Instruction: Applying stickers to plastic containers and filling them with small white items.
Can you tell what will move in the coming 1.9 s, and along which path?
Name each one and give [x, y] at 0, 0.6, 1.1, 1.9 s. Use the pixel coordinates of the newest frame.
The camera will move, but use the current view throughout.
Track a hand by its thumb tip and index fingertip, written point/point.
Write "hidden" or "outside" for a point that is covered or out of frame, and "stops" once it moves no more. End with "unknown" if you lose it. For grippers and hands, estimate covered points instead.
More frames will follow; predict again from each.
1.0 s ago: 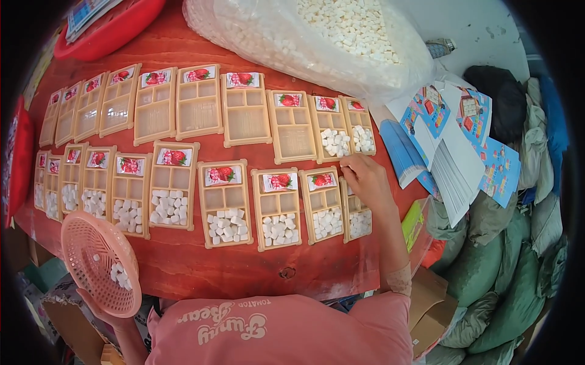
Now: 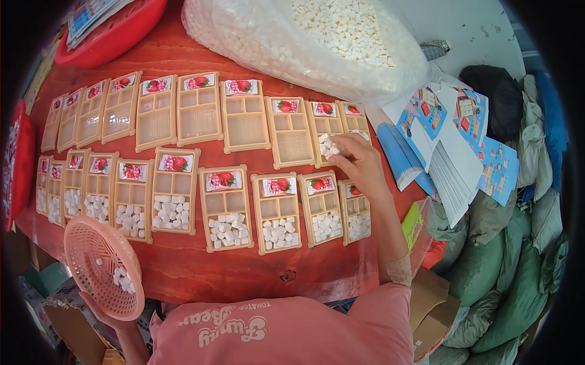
right hand: [335, 156]/[335, 141] [361, 146]/[364, 134] [370, 138]/[369, 134] [369, 134]/[370, 128]

